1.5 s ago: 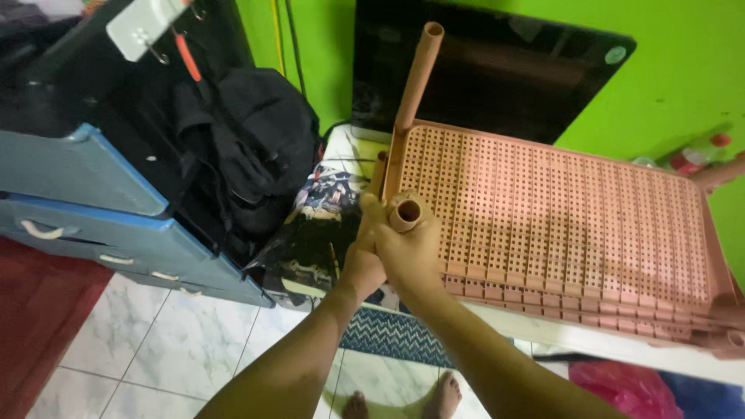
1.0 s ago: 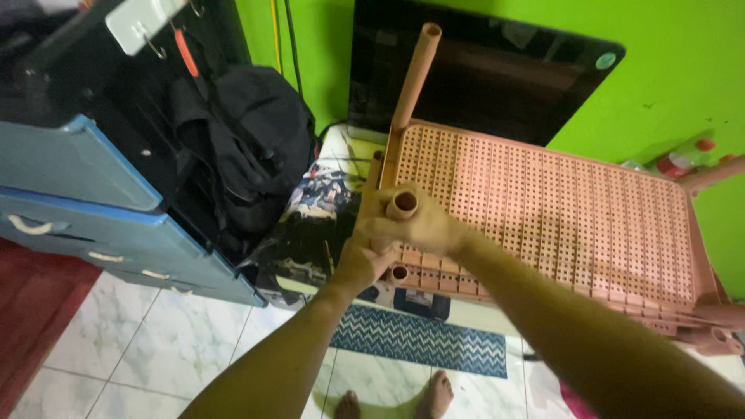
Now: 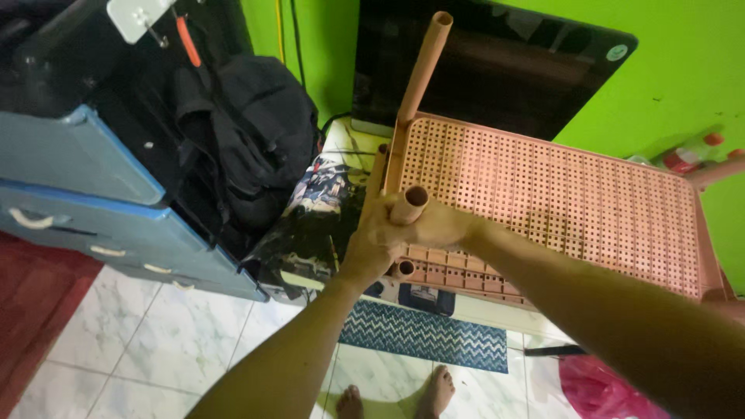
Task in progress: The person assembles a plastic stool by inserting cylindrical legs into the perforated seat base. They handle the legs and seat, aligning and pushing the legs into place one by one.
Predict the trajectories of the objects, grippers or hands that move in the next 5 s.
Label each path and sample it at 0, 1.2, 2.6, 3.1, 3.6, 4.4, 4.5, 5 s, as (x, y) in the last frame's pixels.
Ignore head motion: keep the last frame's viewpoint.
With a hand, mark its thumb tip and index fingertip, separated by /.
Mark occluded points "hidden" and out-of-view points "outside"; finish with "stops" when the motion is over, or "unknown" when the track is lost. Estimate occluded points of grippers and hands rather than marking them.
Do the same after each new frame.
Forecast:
pink plastic tube leg: (402, 218) (407, 216) (407, 211) (405, 213) (404, 213) (410, 213) (420, 208) (428, 201)
pink perforated plastic panel: (547, 209) (555, 212) (551, 211) (558, 210) (554, 211) (544, 210) (540, 211) (530, 205)
left hand: (406, 236)/(404, 202) (414, 233)/(402, 208) (410, 235)/(395, 206) (409, 234)/(396, 206) (406, 223)/(401, 207) (402, 225)/(398, 185) (407, 218)/(386, 179) (398, 225)/(370, 179)
right hand: (376, 238)/(381, 236) (381, 209)/(392, 205) (375, 196)/(385, 209) (380, 210)/(391, 209) (373, 206)/(379, 218) (373, 196)/(387, 220) (376, 203)/(387, 222) (417, 225)/(417, 222)

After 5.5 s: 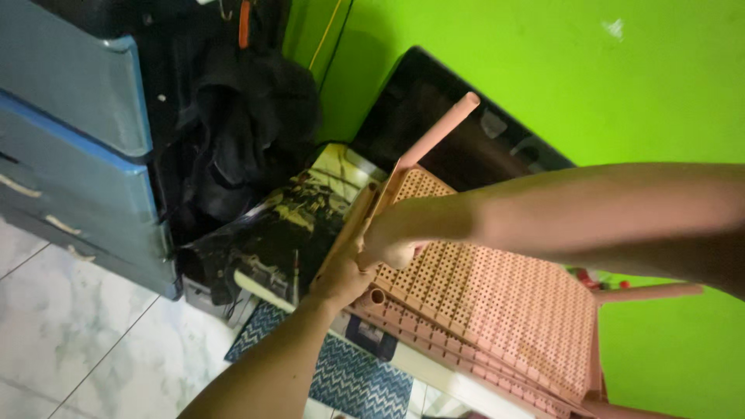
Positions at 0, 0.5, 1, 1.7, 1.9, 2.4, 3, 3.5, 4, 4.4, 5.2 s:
pink plastic tube leg: (402, 249) (400, 261) (394, 270) (397, 263) (413, 247) (398, 186) (368, 235) (347, 237) (328, 254) (327, 263) hidden
pink perforated plastic panel: (489, 293) (485, 300) (496, 310) (487, 308) (478, 321) (488, 305) (513, 301) (513, 301) (501, 307) (502, 320) (514, 291)
left hand: (378, 254)/(368, 205) (369, 272)/(363, 226) (382, 269)/(367, 231) (377, 266)/(372, 237) (367, 273)/(365, 224) (378, 279)/(356, 224) (343, 248)/(342, 234) (349, 219)/(357, 226) (330, 254)/(321, 242) (334, 264)/(319, 251) (422, 188)/(405, 154)
right hand: (383, 263)/(368, 270) (398, 267)/(385, 255) (396, 286)/(362, 270) (411, 262)/(372, 259) (413, 265)/(370, 275) (383, 178)/(381, 201) (359, 224)/(363, 237) (340, 237)/(350, 248) (366, 240)/(370, 234) (397, 264)/(399, 255) (454, 149)/(440, 160)

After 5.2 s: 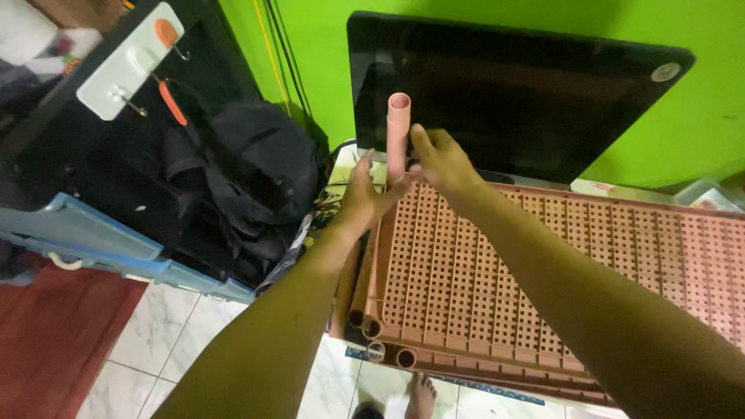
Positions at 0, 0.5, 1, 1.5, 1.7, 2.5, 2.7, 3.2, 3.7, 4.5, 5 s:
pink plastic tube leg: (397, 137) (406, 133) (412, 126) (411, 128) (413, 134) (418, 134) (412, 130) (410, 135) (417, 131) (416, 133) (424, 129)
pink perforated plastic panel: (570, 277) (538, 276) (533, 274) (536, 273) (538, 272) (541, 275) (543, 276) (542, 275) (546, 278) stops
left hand: (408, 186)/(375, 153) (416, 184)/(411, 164) (419, 172)/(415, 169) (416, 175)/(412, 164) (421, 180)/(413, 166) (423, 176)/(417, 175) (425, 174)/(416, 179) (421, 176)/(416, 164) (421, 178)/(416, 174) (427, 177)/(419, 181) (427, 174)/(418, 177)
right hand: (417, 129)/(415, 142) (388, 144)/(399, 139) (387, 123)/(398, 147) (387, 140)/(399, 144) (389, 134)/(398, 152) (391, 154)/(403, 155) (386, 162)/(399, 162) (384, 133)/(399, 147) (396, 143)/(412, 139) (391, 163)/(403, 157) (403, 119)/(413, 132)

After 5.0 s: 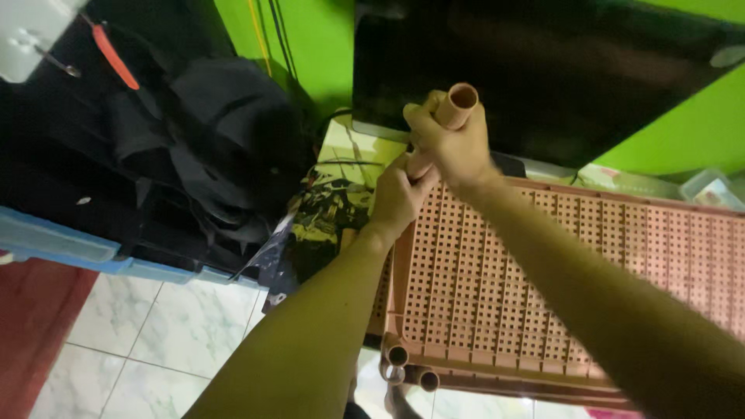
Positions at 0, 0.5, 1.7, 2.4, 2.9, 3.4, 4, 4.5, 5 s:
pink plastic tube leg: (440, 130) (475, 127) (336, 281) (350, 289) hidden hidden hidden hidden hidden
pink perforated plastic panel: (585, 289) (595, 283) (589, 290) (613, 283) (613, 283) (604, 234) (601, 242) (595, 239) (594, 235)
left hand: (437, 169)/(425, 171) (441, 179)/(427, 165) (344, 281)/(330, 257) (352, 227)/(345, 223) (715, 248)/(702, 241) outside outside outside outside
right hand: (409, 113)/(423, 130) (474, 84)/(470, 99) (422, 201)/(420, 192) (605, 250)/(595, 233) outside outside outside outside outside

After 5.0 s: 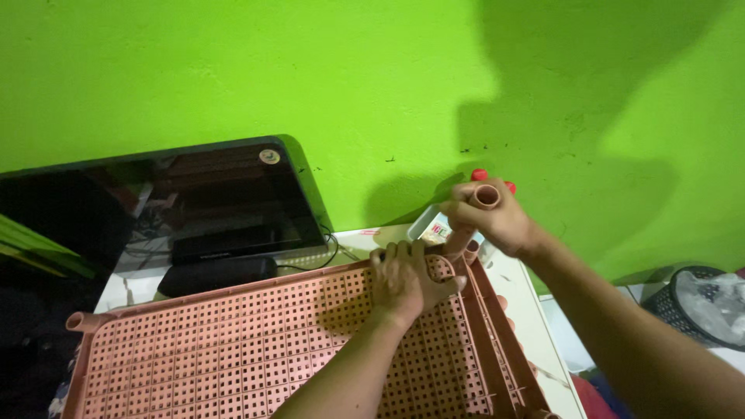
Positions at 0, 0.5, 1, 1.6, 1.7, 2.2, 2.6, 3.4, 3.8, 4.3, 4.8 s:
right hand: (447, 209)/(464, 223) (451, 186)/(455, 206) (443, 217)/(462, 220) (434, 215)/(445, 225) (436, 234)/(445, 239) (440, 211)/(448, 216) (441, 237)/(449, 242) (436, 218)/(449, 227) (441, 220)/(452, 209) (434, 218)/(449, 227) (444, 213)/(457, 208)

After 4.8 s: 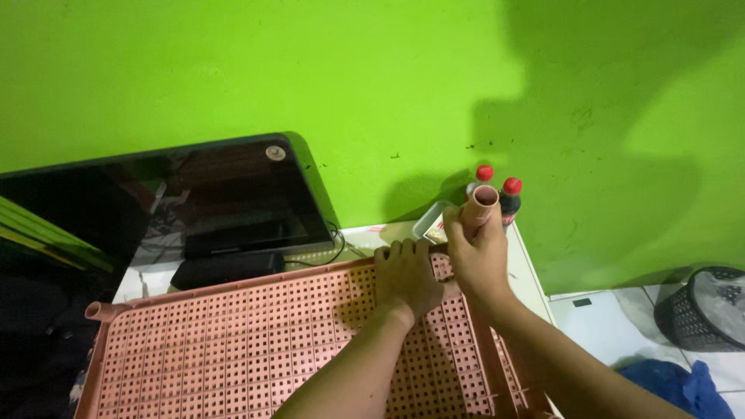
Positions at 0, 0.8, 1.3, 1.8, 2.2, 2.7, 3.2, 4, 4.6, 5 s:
pink perforated plastic panel: (286, 356) (289, 351) (282, 355) (277, 366) (276, 364) (277, 372) (273, 366) (277, 363) (271, 364) (278, 351)
left hand: (465, 285)/(424, 251) (466, 278)/(422, 247) (469, 277)/(414, 235) (462, 287)/(419, 251) (449, 274)/(417, 266) (461, 291)/(418, 254) (466, 282)/(418, 241) (458, 283)/(417, 242) (462, 275)/(421, 233) (466, 276)/(425, 232)
right hand: (447, 211)/(461, 205) (443, 212)/(456, 210) (446, 236)/(452, 239) (444, 211)/(448, 214) (446, 235)/(450, 235) (449, 215)/(458, 209) (449, 231)/(448, 232) (452, 209)/(457, 204) (443, 229)/(446, 233) (463, 211)/(463, 211)

